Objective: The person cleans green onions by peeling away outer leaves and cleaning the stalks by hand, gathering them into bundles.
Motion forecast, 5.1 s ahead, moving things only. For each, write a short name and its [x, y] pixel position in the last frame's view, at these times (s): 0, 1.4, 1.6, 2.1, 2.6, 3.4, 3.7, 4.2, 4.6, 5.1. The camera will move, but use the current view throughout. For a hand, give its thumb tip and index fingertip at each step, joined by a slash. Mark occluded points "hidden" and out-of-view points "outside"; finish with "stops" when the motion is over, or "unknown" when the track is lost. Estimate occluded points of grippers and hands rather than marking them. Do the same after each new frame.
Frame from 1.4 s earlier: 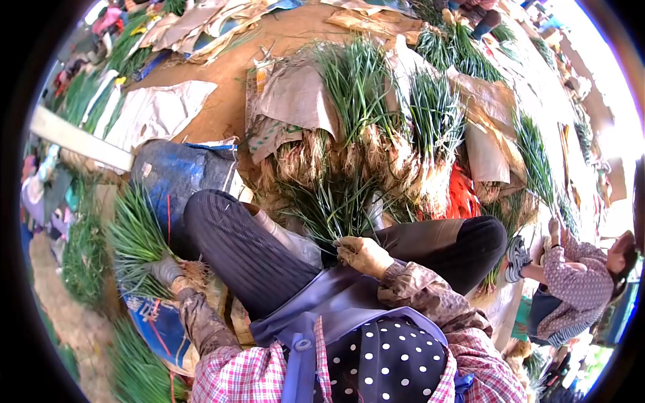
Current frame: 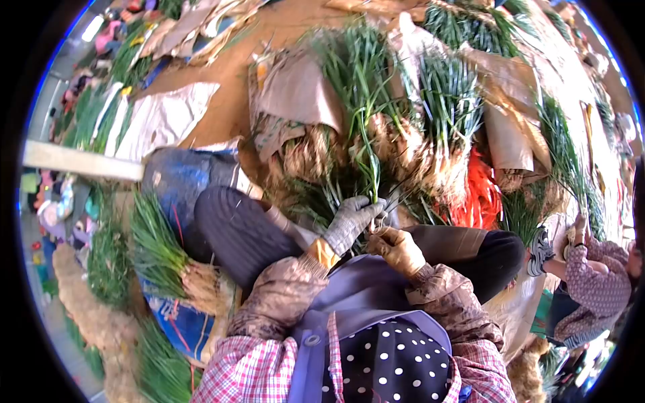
handful of green onions: [372, 171] [343, 170] [338, 169] [354, 177] [349, 174] [356, 173] [355, 169] [325, 164] [344, 169] [344, 172]
left hand: [380, 206]/[382, 206] [357, 200]/[359, 187] [352, 192]/[355, 188] [365, 203]/[362, 198] [356, 198]/[355, 195] [362, 202]/[363, 200] [360, 201]/[361, 200] [332, 180]/[329, 176] [349, 189]/[350, 185] [351, 195]/[350, 192]
right hand: [377, 234]/[374, 234] [379, 187]/[390, 176] [402, 147]/[412, 147] [365, 206]/[368, 215] [368, 176]/[360, 178] [367, 185]/[363, 189] [365, 180]/[375, 163] [356, 168]/[359, 169] [355, 187]/[358, 187] [352, 181]/[352, 184]

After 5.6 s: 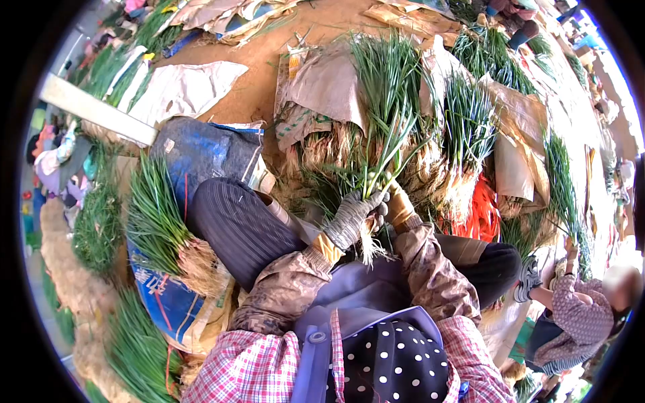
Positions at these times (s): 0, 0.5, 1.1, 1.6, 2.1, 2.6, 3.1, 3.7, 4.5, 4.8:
handful of green onions: [377, 173] [381, 172] [378, 169] [371, 171] [333, 136] [328, 138] [336, 148] [347, 151] [342, 156] [346, 157]
left hand: [380, 195]/[385, 198] [381, 200]/[391, 204] [374, 193]/[384, 198] [370, 200]/[372, 204] [347, 158]/[353, 156] [339, 158]/[346, 157] [350, 162]/[353, 161] [366, 172]/[368, 172] [363, 178]/[363, 181] [365, 177]/[365, 179]
right hand: [383, 174]/[370, 179] [374, 189]/[368, 186] [383, 167]/[376, 182] [365, 201]/[370, 200] [367, 157]/[385, 155] [418, 117]/[412, 118] [410, 194]/[414, 189] [394, 138]/[397, 141] [398, 138]/[399, 140] [367, 203]/[368, 206]

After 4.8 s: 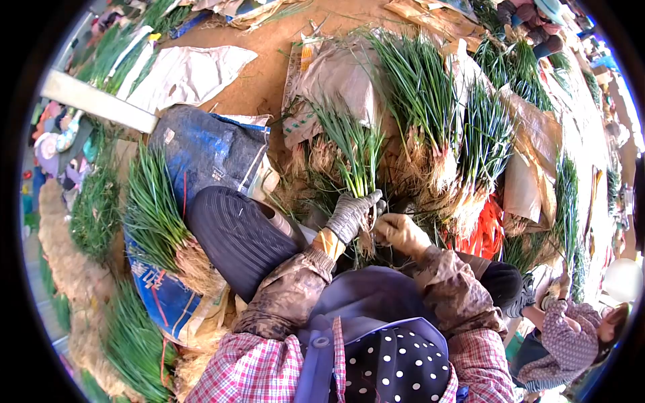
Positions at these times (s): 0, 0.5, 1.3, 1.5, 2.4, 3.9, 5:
left hand: [377, 193]/[377, 194] [371, 195]/[368, 193] [374, 198]/[371, 196] [374, 199]/[372, 200] [380, 198]/[377, 194] [381, 199]/[378, 199] [385, 204]/[382, 202]
right hand: [377, 222]/[377, 223] [374, 193]/[375, 196] [370, 217]/[376, 216] [378, 187]/[375, 204] [404, 190]/[411, 192] [419, 164]/[426, 167] [432, 155]/[441, 154]

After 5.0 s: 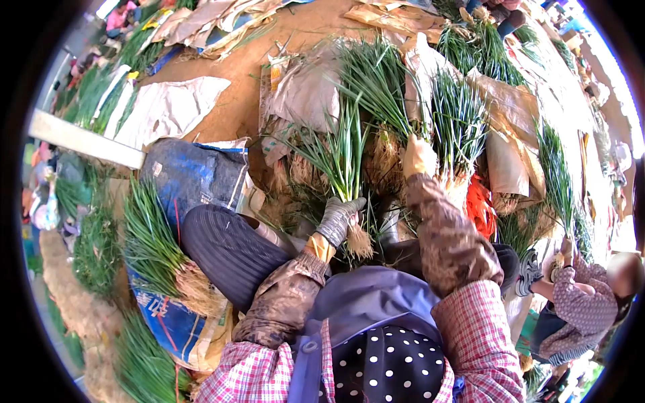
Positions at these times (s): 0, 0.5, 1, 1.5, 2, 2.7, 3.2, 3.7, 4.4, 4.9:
right hand: [404, 148]/[413, 146] [362, 190]/[365, 188] [363, 183]/[361, 185] [403, 166]/[413, 162] [363, 222]/[364, 220] [404, 163]/[412, 153] [364, 222]/[368, 219] [365, 218]/[366, 218] [363, 218]/[366, 216] [361, 187]/[359, 188]

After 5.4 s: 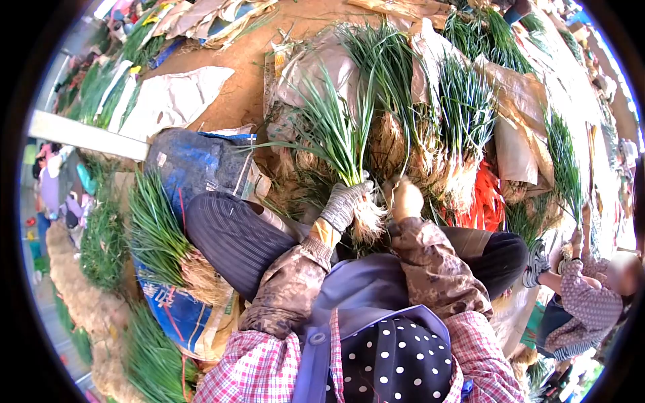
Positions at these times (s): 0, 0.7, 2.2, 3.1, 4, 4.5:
handful of green onions: [346, 153] [351, 155] [362, 152] [352, 161] [345, 155] [345, 147]
left hand: [371, 184]/[369, 176] [373, 192]/[366, 189] [380, 195]/[379, 190] [373, 197]/[372, 187] [366, 186]/[364, 183] [359, 191]/[354, 189]
right hand: [389, 184]/[393, 186] [374, 178]/[378, 177] [375, 188]/[370, 185] [377, 231]/[381, 227] [374, 179]/[364, 185] [374, 205]/[379, 203]

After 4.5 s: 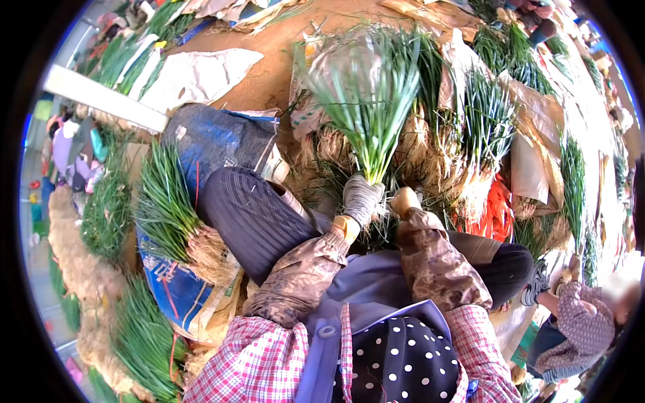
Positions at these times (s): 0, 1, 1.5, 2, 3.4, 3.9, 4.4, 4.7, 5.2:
handful of green onions: [371, 141] [370, 143] [355, 140] stops
left hand: [379, 185]/[375, 183] [387, 170]/[385, 169] [383, 170]/[379, 170] [382, 171]/[378, 169] [382, 177]/[378, 178] [384, 173]/[379, 176] [385, 176]/[380, 173] [381, 175]/[378, 175] [383, 173]/[382, 171]
right hand: [390, 203]/[395, 202] [415, 153]/[418, 157] [411, 133]/[418, 135] [386, 160]/[384, 165] [411, 122]/[422, 119] [387, 192]/[388, 187] [388, 175]/[387, 176] [404, 133]/[414, 127] [398, 168]/[402, 169]

